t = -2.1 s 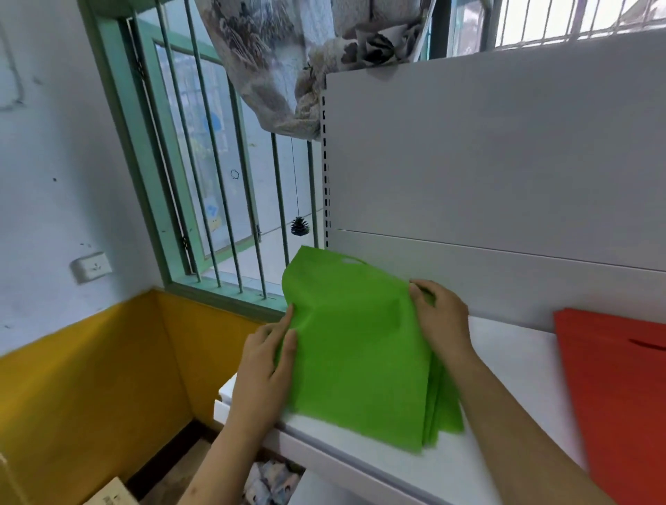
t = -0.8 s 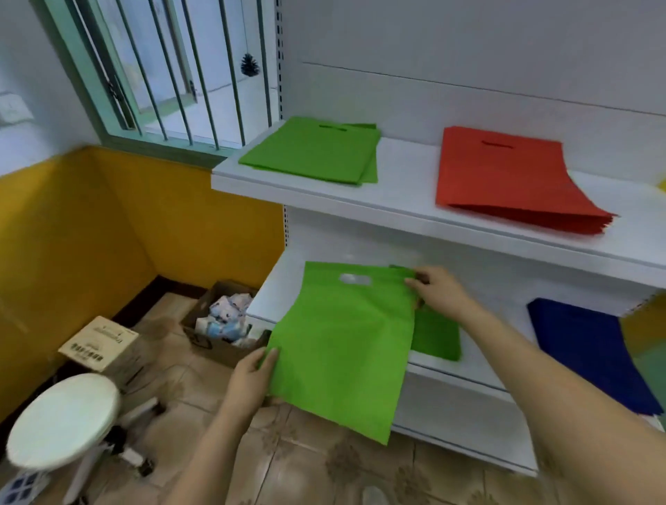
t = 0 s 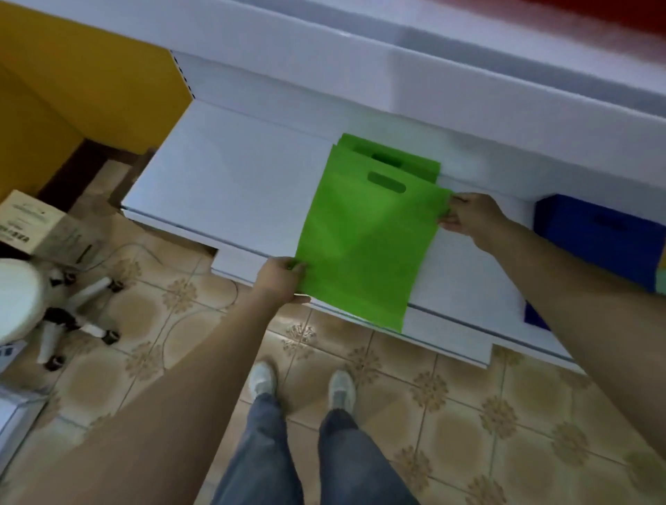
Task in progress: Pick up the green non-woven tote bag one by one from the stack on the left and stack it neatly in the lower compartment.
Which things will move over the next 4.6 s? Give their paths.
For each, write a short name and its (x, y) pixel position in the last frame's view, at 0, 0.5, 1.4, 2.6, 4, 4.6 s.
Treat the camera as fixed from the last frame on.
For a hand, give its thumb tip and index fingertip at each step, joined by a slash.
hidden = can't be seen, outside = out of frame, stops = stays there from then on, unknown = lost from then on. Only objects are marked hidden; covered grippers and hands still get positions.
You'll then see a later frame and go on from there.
green non-woven tote bag: (366, 234) (378, 192) (354, 199) stops
left hand: (300, 267)/(303, 268) (319, 229)/(319, 224) (302, 239)/(282, 216) outside outside outside
right hand: (446, 201)/(440, 204) (412, 212)/(425, 203) (358, 193)/(377, 177) outside outside outside

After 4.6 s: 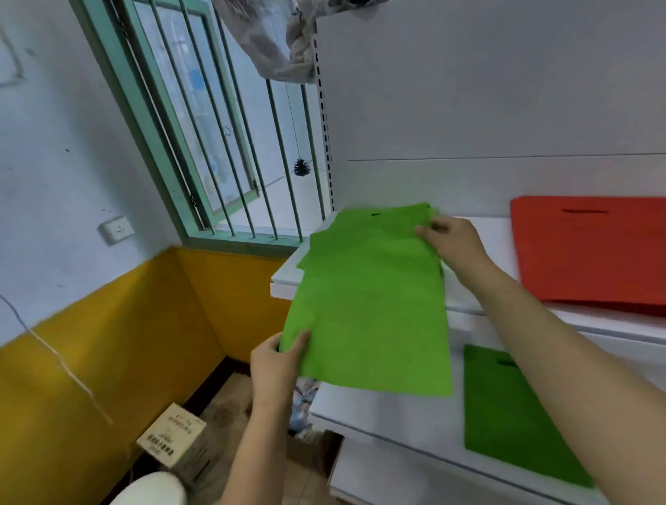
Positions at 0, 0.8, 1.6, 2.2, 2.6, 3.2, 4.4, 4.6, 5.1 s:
green non-woven tote bag: (375, 307) (556, 465) (521, 400) (521, 407) (512, 400) stops
green non-woven tote bag: (349, 221) (349, 221) (349, 221) (349, 221) (349, 221) (349, 221) (370, 232) (370, 228) (373, 248)
left hand: (308, 330)/(307, 334) (477, 478)/(482, 478) (487, 427)/(484, 412) (487, 437)/(469, 420) (457, 452)/(426, 422) (348, 333)/(341, 313) (342, 252)/(338, 242) (340, 256)/(336, 242) (334, 253)/(312, 228)
right hand: (415, 229)/(413, 229) (652, 430)/(642, 429) (569, 422)/(575, 412) (558, 432)/(565, 424) (445, 381)/(436, 351) (413, 236)/(421, 214) (402, 200)/(396, 201) (407, 197)/(402, 195) (417, 204)/(431, 197)

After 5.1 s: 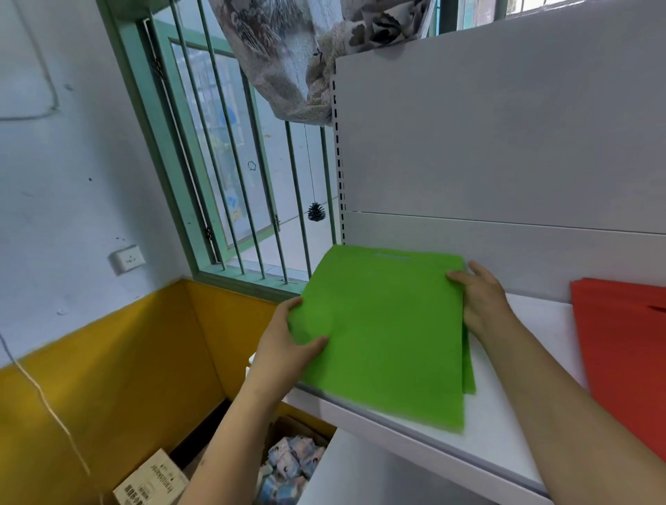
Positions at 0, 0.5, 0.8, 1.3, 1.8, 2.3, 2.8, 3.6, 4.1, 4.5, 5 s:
green non-woven tote bag: (383, 328) (356, 359) (355, 463) outside outside outside outside outside stops
left hand: (327, 338)/(304, 299) (278, 397)/(270, 399) outside outside outside outside outside outside (349, 460)/(333, 416) (359, 337)/(318, 314) (354, 335)/(340, 317)
right hand: (443, 276)/(462, 265) (409, 269)/(407, 270) (406, 371)/(418, 370) outside outside outside outside outside (445, 345)/(459, 306) (413, 302)/(445, 267) (415, 290)/(426, 292)

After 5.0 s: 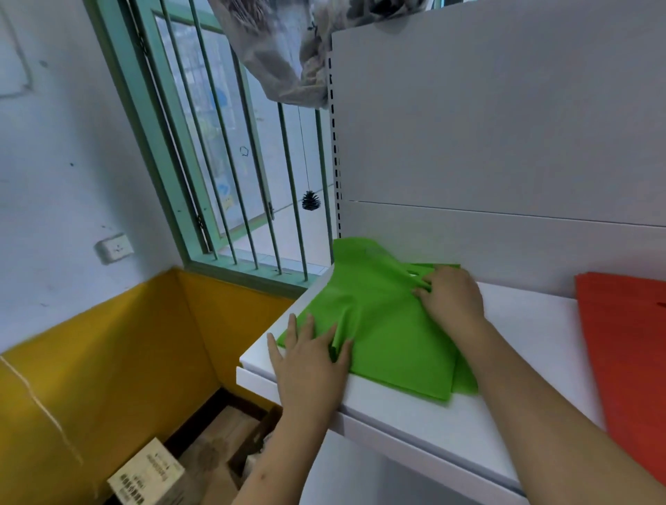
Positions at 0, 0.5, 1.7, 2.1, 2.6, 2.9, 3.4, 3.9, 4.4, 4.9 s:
green non-woven tote bag: (380, 323) (377, 313) (344, 356) (375, 501) outside outside outside outside outside outside
left hand: (351, 332)/(336, 313) (335, 329)/(324, 296) (233, 441)/(241, 440) outside outside outside outside outside outside outside/(270, 484)
right hand: (414, 285)/(425, 286) (416, 258)/(418, 261) (408, 270)/(407, 270) (458, 496)/outside outside outside outside outside outside (410, 358)/(418, 313)

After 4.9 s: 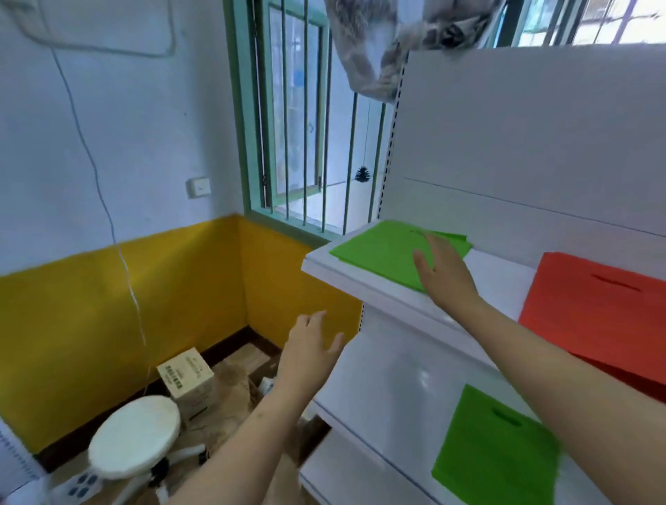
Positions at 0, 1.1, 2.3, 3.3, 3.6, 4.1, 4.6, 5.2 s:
green non-woven tote bag: (390, 253) (402, 264) (440, 386) outside (489, 457) (490, 462) (495, 461) (486, 456)
left hand: (342, 328)/(323, 307) (369, 251)/(367, 247) (365, 391)/(372, 376) outside (457, 473)/(455, 472) (462, 456)/(442, 438) (466, 461)/(451, 441) (377, 403)/(370, 382)
right hand: (415, 252)/(426, 235) (428, 247)/(439, 249) (512, 371)/(514, 375) outside (570, 453)/(579, 447) outside/(547, 504) (521, 456)/(544, 452) (377, 310)/(374, 291)

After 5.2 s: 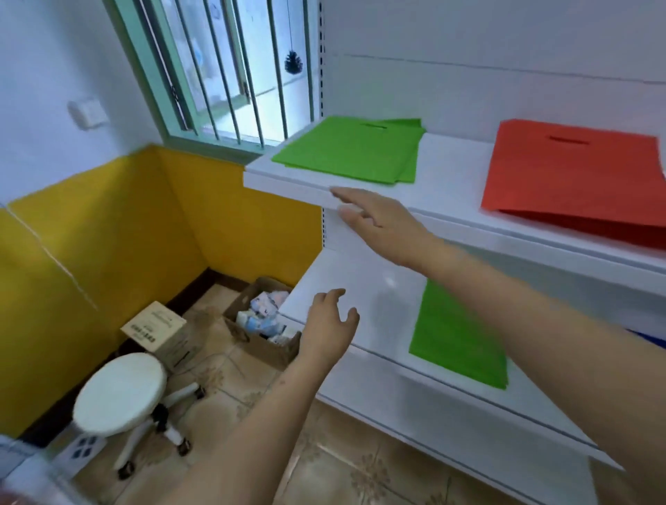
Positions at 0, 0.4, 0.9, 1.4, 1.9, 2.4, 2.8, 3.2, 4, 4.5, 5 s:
green non-woven tote bag: (349, 149) (349, 149) (349, 149) (345, 152) (338, 132) (326, 172) (295, 216) (349, 325) (466, 345) (465, 324) (463, 325)
left hand: (354, 306)/(343, 288) (305, 203)/(299, 188) (317, 151)/(289, 140) (303, 155)/(309, 141) (289, 151)/(293, 112) (263, 183)/(248, 166) (230, 258)/(233, 263) (273, 349)/(280, 352) (414, 369)/(419, 366) (424, 343)/(421, 344) (422, 345)/(407, 334)
right hand: (340, 208)/(333, 189) (397, 116)/(417, 99) (379, 138)/(398, 131) (376, 126)/(380, 130) (389, 97)/(389, 97) (374, 114)/(377, 112) (352, 130)/(354, 130) (435, 269)/(432, 266) (522, 328)/(517, 329) (485, 333)/(491, 324) (486, 335)/(491, 326)

